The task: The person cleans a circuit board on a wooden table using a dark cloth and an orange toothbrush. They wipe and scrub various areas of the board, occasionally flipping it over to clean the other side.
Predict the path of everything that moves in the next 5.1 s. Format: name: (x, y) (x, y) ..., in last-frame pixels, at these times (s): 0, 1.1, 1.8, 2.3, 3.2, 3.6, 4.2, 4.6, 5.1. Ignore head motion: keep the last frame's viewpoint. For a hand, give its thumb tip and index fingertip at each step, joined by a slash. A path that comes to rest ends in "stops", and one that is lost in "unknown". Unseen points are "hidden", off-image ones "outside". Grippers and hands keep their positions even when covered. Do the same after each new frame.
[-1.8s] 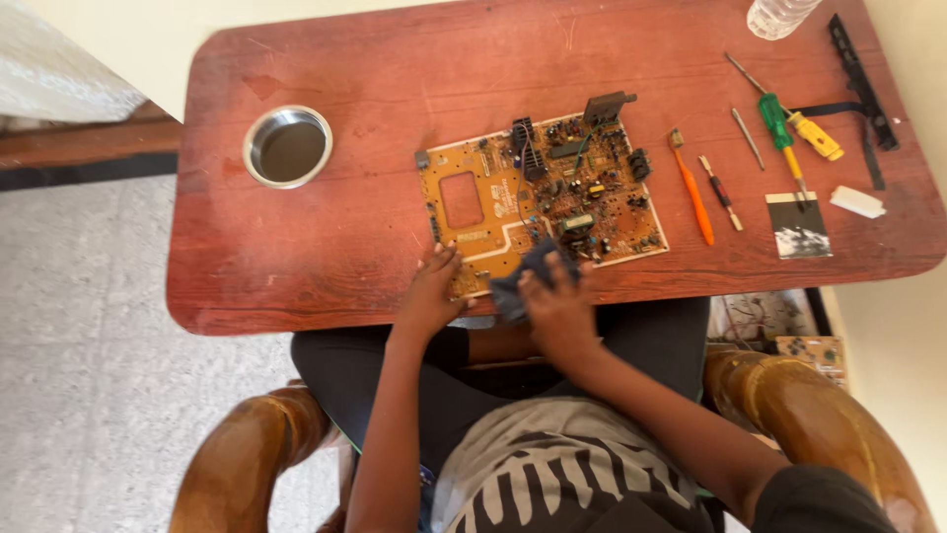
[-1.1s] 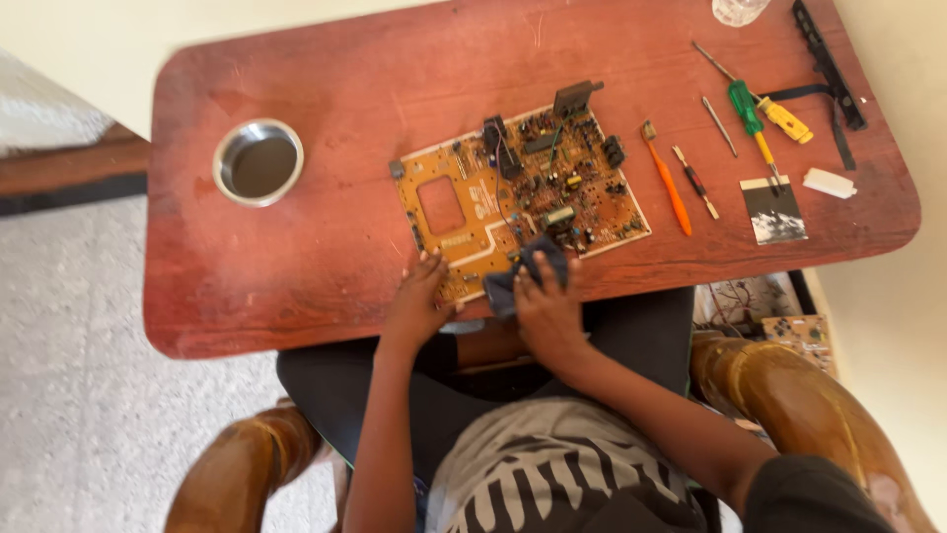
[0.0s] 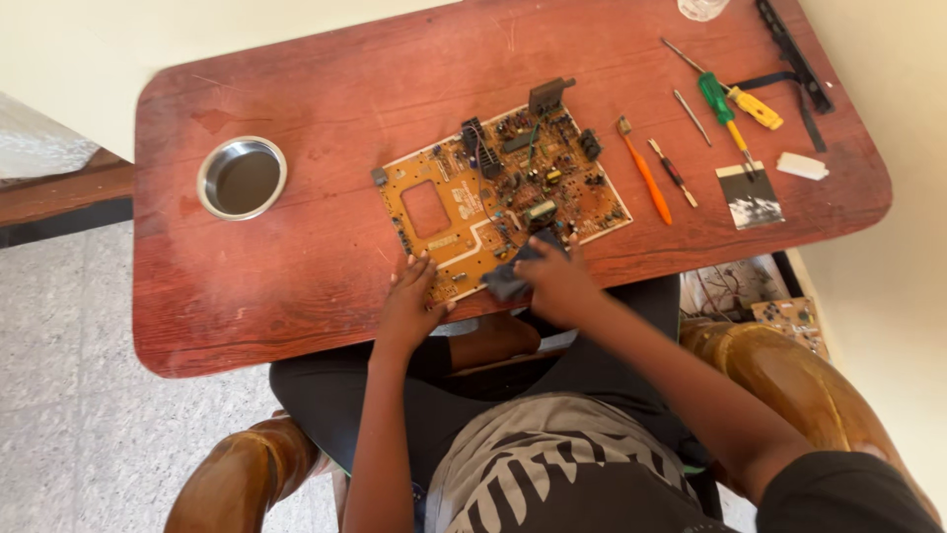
dark cloth: (519, 265) (599, 290) (541, 258) (531, 275) (541, 268) (543, 267) (638, 247) (647, 264) (601, 222)
left hand: (450, 307)/(431, 263) (427, 299)/(426, 293) (500, 290)/(490, 246) (508, 289)/(463, 247) stops
right hand: (541, 292)/(519, 274) (617, 278)/(611, 267) (521, 305)/(521, 270) (537, 282)/(522, 270) (537, 282)/(531, 273) (552, 254)/(552, 245) (719, 237)/(665, 216) (653, 257)/(634, 249) (588, 253)/(594, 252)

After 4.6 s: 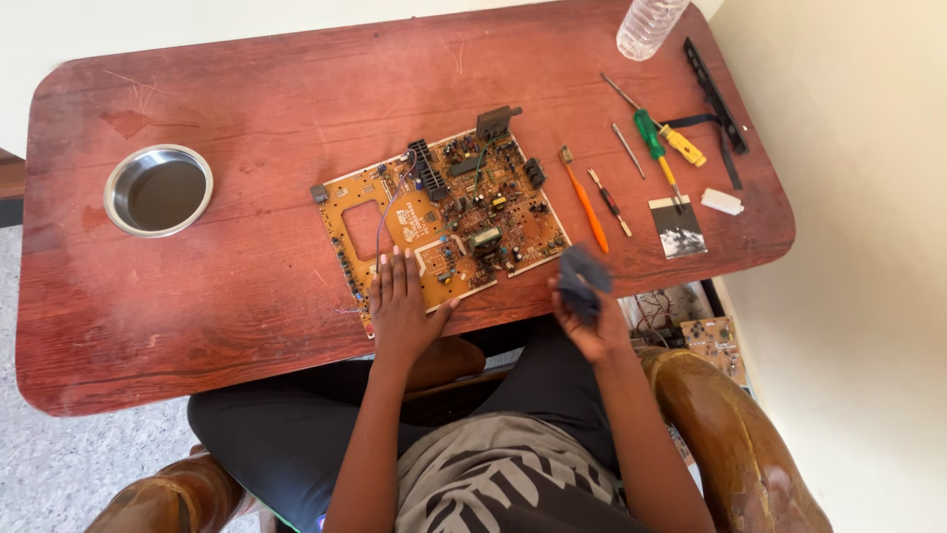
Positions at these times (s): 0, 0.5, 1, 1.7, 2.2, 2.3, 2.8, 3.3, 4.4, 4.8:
dark cloth: (583, 283) (541, 242) (476, 275) (613, 211) (544, 244) stops
orange toothbrush: (584, 200) (584, 200) (584, 200) (584, 200) (584, 200) (585, 200) (571, 274) (481, 312) (485, 314) (481, 304)
right hand: (589, 276)/(571, 268) (529, 271)/(535, 270) (481, 290)/(483, 271) (655, 201)/(621, 190) (588, 219)/(594, 232) (595, 221)/(612, 225) (566, 301)/(564, 284) (516, 366)/(498, 318) (507, 368)/(499, 318) (511, 367)/(506, 315)

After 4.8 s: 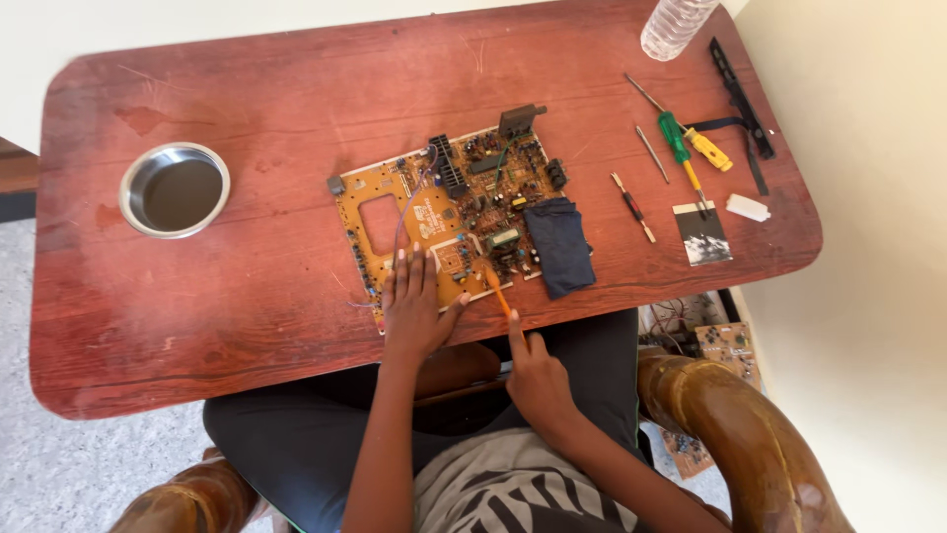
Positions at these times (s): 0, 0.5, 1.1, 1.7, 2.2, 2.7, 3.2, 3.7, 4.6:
orange toothbrush: (505, 305) (513, 306) (515, 301) (520, 298) (538, 288) (546, 296) (522, 292) (526, 287) (526, 306)
right hand: (527, 367)/(522, 315) (527, 367)/(521, 317) (523, 345)/(522, 302) (531, 350)/(522, 305) (559, 329)/(540, 299) (531, 346)/(525, 300) (515, 341)/(518, 289) (532, 330)/(525, 285) (525, 348)/(517, 307)

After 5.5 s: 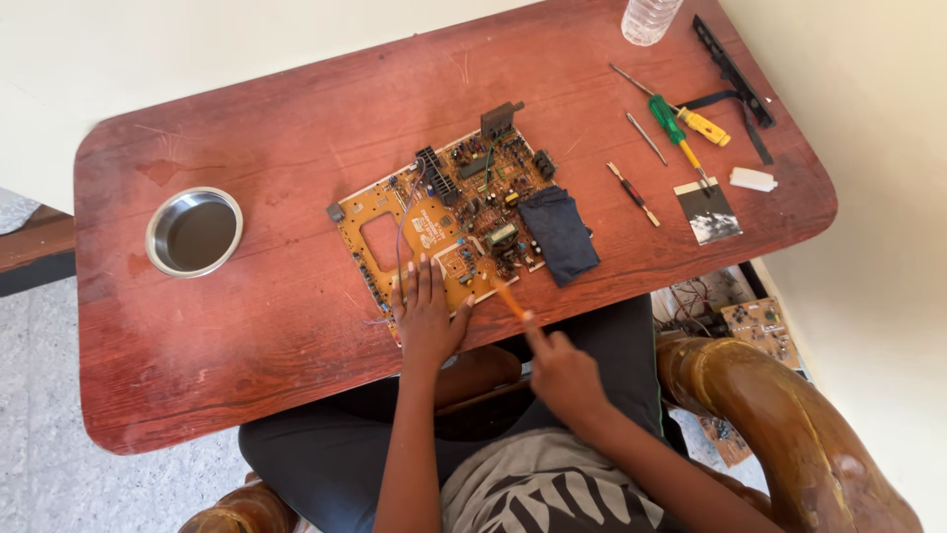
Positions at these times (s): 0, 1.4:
orange toothbrush: (513, 303) (547, 282)
right hand: (539, 350)/(529, 308) (558, 317)/(552, 282)

